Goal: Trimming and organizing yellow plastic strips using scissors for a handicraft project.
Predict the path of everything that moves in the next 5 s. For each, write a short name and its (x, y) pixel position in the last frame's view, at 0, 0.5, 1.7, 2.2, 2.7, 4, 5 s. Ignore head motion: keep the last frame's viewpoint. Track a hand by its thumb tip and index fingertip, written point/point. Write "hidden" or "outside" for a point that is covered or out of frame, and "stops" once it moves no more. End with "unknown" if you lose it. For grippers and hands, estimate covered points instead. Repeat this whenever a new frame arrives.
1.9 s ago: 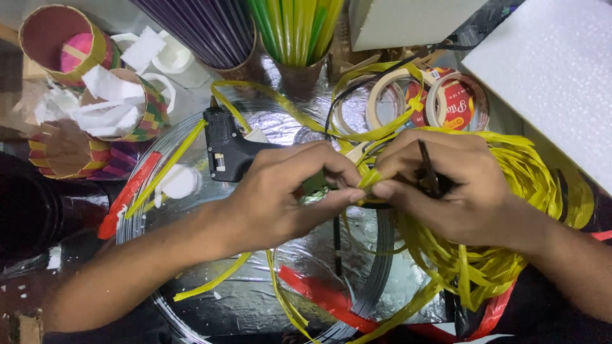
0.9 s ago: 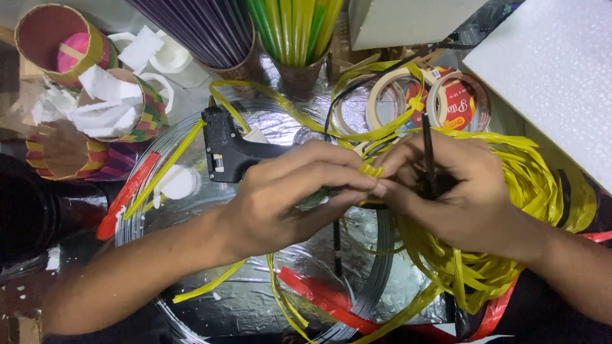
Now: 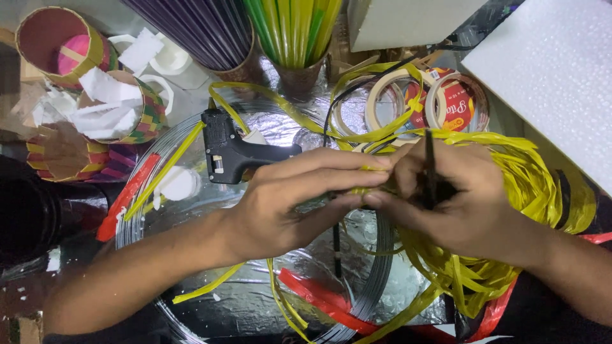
black-handled scissors: (430, 174) (481, 159) (435, 152) (443, 163) (373, 183) (364, 193) (370, 205)
short yellow plastic strip piece: (367, 180) (341, 142) (327, 141) (314, 129) (288, 114) (311, 135) (325, 152)
left hand: (363, 203)/(379, 178) (340, 166)/(349, 133) (329, 162)/(332, 138) (320, 153)/(321, 122) (295, 140)/(286, 101) (316, 163)/(305, 122) (320, 169)/(314, 136)
right hand: (368, 197)/(414, 200) (499, 163)/(440, 166) (424, 179)/(423, 116) (471, 226)/(456, 168) (403, 237)/(387, 167) (383, 235)/(367, 177) (393, 265)/(373, 189)

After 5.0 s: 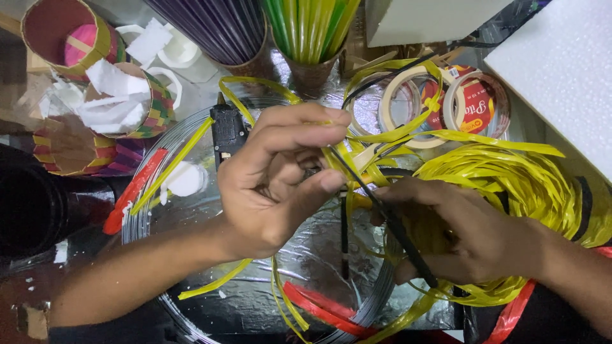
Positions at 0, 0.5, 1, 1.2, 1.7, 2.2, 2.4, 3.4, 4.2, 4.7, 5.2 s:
black-handled scissors: (382, 208) (379, 200) (380, 196) (381, 197) (385, 202) (384, 201) (384, 204) (386, 213) stops
short yellow plastic strip piece: (342, 156) (339, 156) (331, 155) (330, 156) (340, 159) (339, 157) (337, 156) (338, 174) (342, 170) stops
left hand: (336, 174)/(331, 139) (333, 173)/(319, 126) (343, 178)/(336, 151) (339, 170)/(326, 153) (339, 176)/(311, 143) (335, 166)/(315, 107) (337, 172)/(308, 116) (341, 185)/(306, 123) (349, 184)/(321, 118) (345, 179)/(312, 117) (351, 186)/(304, 104)
right hand: (404, 270)/(386, 192) (392, 250)/(382, 186) (398, 237)/(387, 182) (391, 242)/(386, 180) (393, 253)/(389, 186) (403, 241)/(384, 185) (403, 248)/(385, 190) (407, 254)/(389, 193) (400, 270)/(386, 193) (403, 271)/(390, 191) (403, 278)/(384, 194)

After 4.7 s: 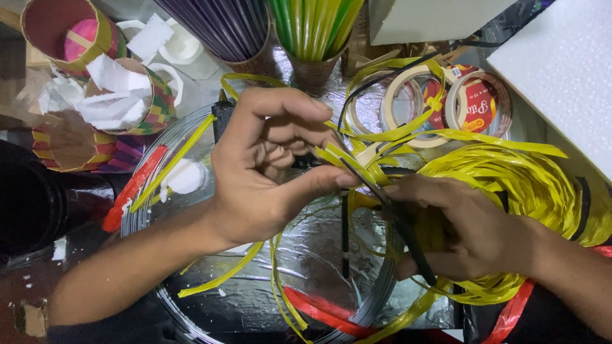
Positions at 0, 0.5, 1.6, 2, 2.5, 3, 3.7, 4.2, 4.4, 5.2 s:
short yellow plastic strip piece: (345, 162) (349, 165) (352, 170) (352, 168) (352, 166) (352, 163) (358, 159) (356, 159) stops
left hand: (349, 176)/(317, 114) (354, 183)/(308, 101) (354, 187)/(319, 113) (353, 185)/(319, 115) (356, 186)/(316, 112) (355, 182)/(320, 116) (342, 166)/(342, 126) (363, 179)/(328, 84) (362, 183)/(324, 79) (366, 185)/(317, 61)
right hand: (404, 270)/(392, 190) (405, 276)/(386, 193) (403, 275)/(389, 192) (405, 278)/(387, 188) (401, 277)/(381, 197) (405, 278)/(384, 192) (393, 266)/(381, 184) (399, 268)/(386, 183) stops

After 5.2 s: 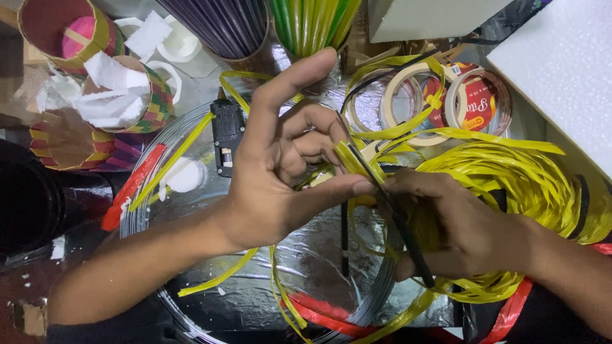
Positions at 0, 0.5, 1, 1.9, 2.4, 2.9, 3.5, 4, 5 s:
short yellow plastic strip piece: (357, 162) (366, 152) (363, 163) (361, 165) (363, 168) (366, 170) (368, 173) (367, 168) (367, 166)
left hand: (366, 184)/(317, 59) (365, 186)/(360, 140) (361, 189)/(376, 158) (356, 180)/(352, 161) (359, 185)/(347, 166) (365, 189)/(353, 175) (370, 197)/(354, 171) (357, 176)/(354, 157) (358, 177)/(346, 148)
right hand: (401, 271)/(389, 180) (397, 261)/(381, 184) (396, 271)/(374, 190) (393, 254)/(391, 185) (392, 271)/(385, 189) (395, 272)/(385, 188) (393, 267)/(385, 187) (390, 262)/(385, 181) (389, 260)/(385, 179)

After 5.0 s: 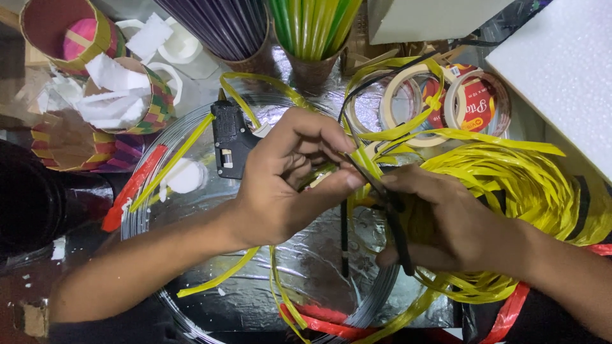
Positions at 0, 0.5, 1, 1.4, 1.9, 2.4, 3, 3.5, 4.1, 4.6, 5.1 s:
black-handled scissors: (386, 201) (389, 203) (388, 203) (387, 203) (387, 203) (386, 201) (388, 201) (387, 200) (389, 203) (397, 218) (387, 205)
short yellow plastic strip piece: (365, 166) (367, 167) (368, 170) (369, 171) (371, 177) (367, 177) (369, 177) (369, 178) (373, 181) (369, 175) (355, 156)
left hand: (357, 178)/(345, 148) (360, 180)/(346, 150) (359, 185)/(347, 152) (361, 186)/(346, 154) (361, 188)/(354, 163) (358, 180)/(357, 164) (359, 180)/(359, 164) (362, 181)/(360, 170) (364, 187)/(363, 173) (359, 178)/(356, 165) (346, 164)/(337, 143)
right hand: (388, 260)/(384, 179) (392, 262)/(381, 187) (388, 265)/(388, 182) (395, 261)/(384, 183) (385, 262)/(389, 183) (384, 257)/(391, 179) (387, 260)/(384, 181) (386, 255)/(392, 179) (389, 263)/(386, 183) (397, 280)/(377, 187) (388, 268)/(380, 180)

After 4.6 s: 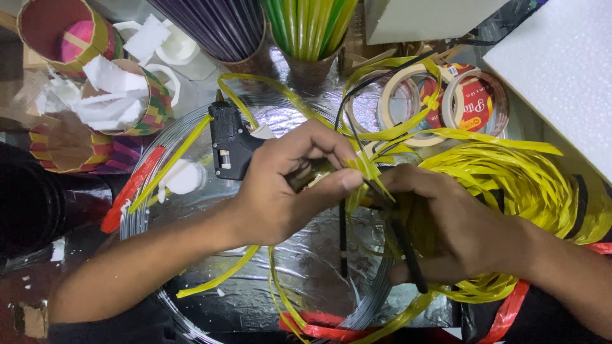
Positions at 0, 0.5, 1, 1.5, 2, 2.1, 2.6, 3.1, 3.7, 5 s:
black-handled scissors: (394, 218) (384, 204) (380, 206) (377, 199) (378, 197) (379, 194) (376, 189) (388, 184) (371, 162) (264, 172)
short yellow plastic strip piece: (365, 175) (351, 156) (343, 155) (323, 124) (330, 133) (325, 136) (318, 126) (345, 121) (355, 211) (265, 165)
coiled bundle of yellow plastic strips: (495, 217) (495, 217) (495, 217) (495, 217) (495, 217) (495, 217) (495, 217) (495, 217) (495, 217) (490, 254)
left hand: (355, 178)/(353, 165) (342, 164)/(333, 143) (335, 166)/(317, 146) (315, 133)/(296, 123) (329, 147)/(318, 125) (331, 155)/(325, 128) (333, 149)/(314, 115) (355, 152)/(335, 109) (370, 231)/(377, 217) (292, 183)/(290, 168)
right hand: (394, 280)/(374, 187) (386, 268)/(377, 180) (384, 268)/(375, 183) (387, 258)/(380, 180) (379, 249)/(377, 180) (379, 245)/(378, 180) (379, 233)/(380, 172) (382, 241)/(380, 155) (386, 203)/(394, 180) (538, 177)/(470, 152)

